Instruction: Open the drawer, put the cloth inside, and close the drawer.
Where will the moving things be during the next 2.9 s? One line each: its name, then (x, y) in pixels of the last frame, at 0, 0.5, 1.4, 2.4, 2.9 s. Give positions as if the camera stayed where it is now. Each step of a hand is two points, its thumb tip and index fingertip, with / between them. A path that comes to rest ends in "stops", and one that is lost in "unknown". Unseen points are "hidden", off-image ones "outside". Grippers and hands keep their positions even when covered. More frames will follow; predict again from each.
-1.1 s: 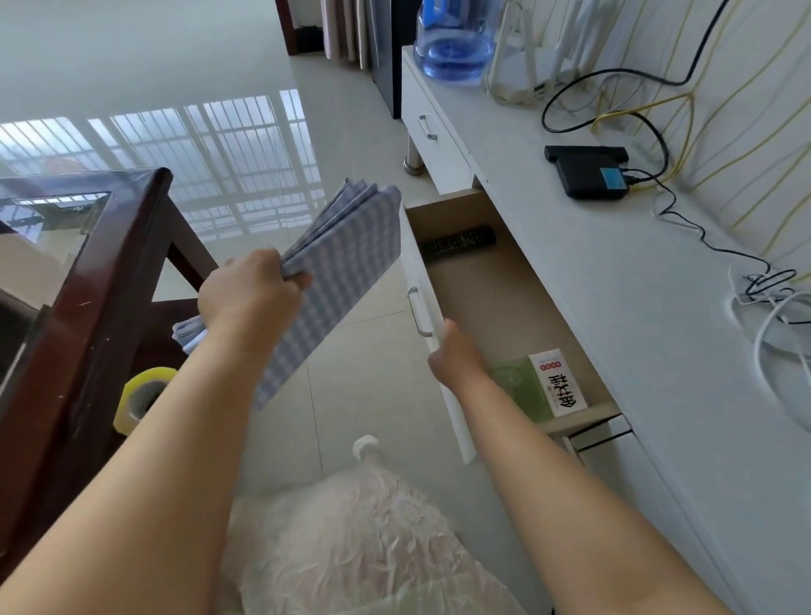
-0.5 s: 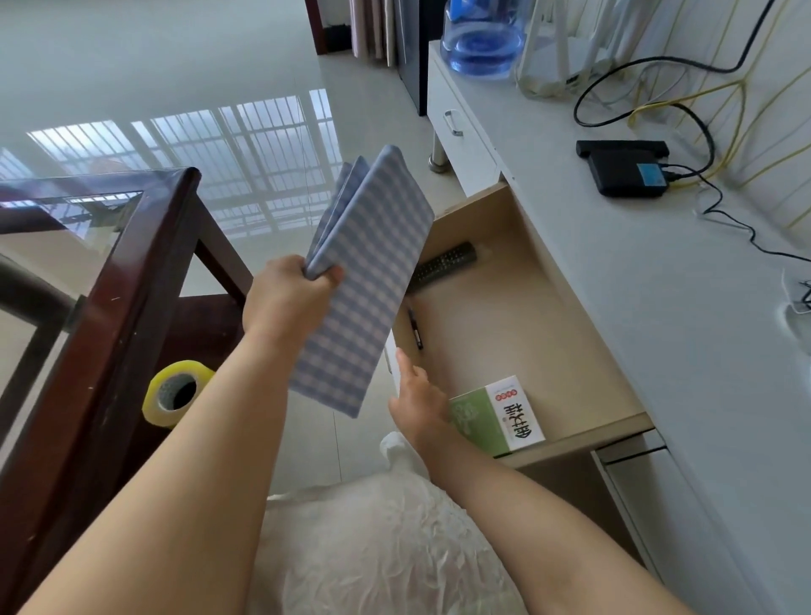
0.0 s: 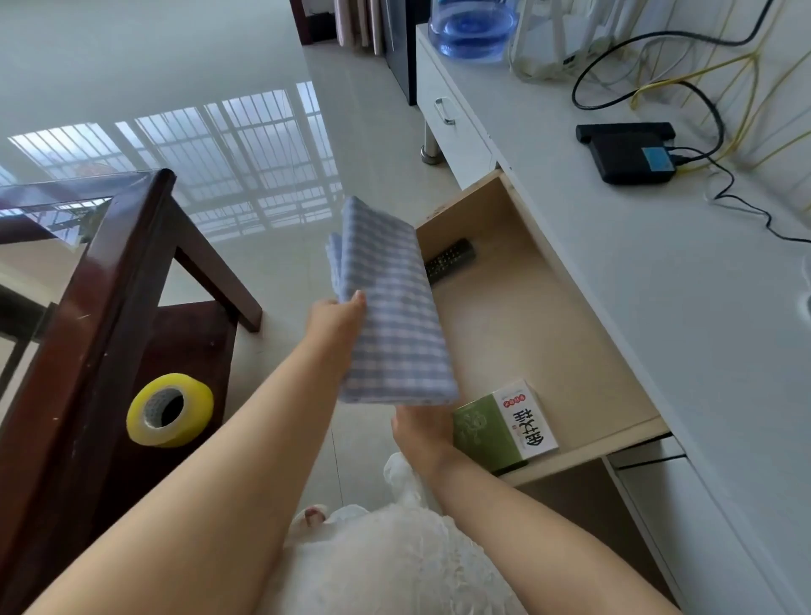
folded blue checkered cloth: (390, 311) (490, 290) (508, 301) (508, 301) hidden
wooden drawer with white front: (494, 336) (494, 336) (493, 336) (506, 326) (563, 318)
left hand: (364, 291)/(362, 307) (477, 310)/(479, 310) (412, 343)/(390, 325) (464, 283)/(428, 290) (533, 270)/(539, 286)

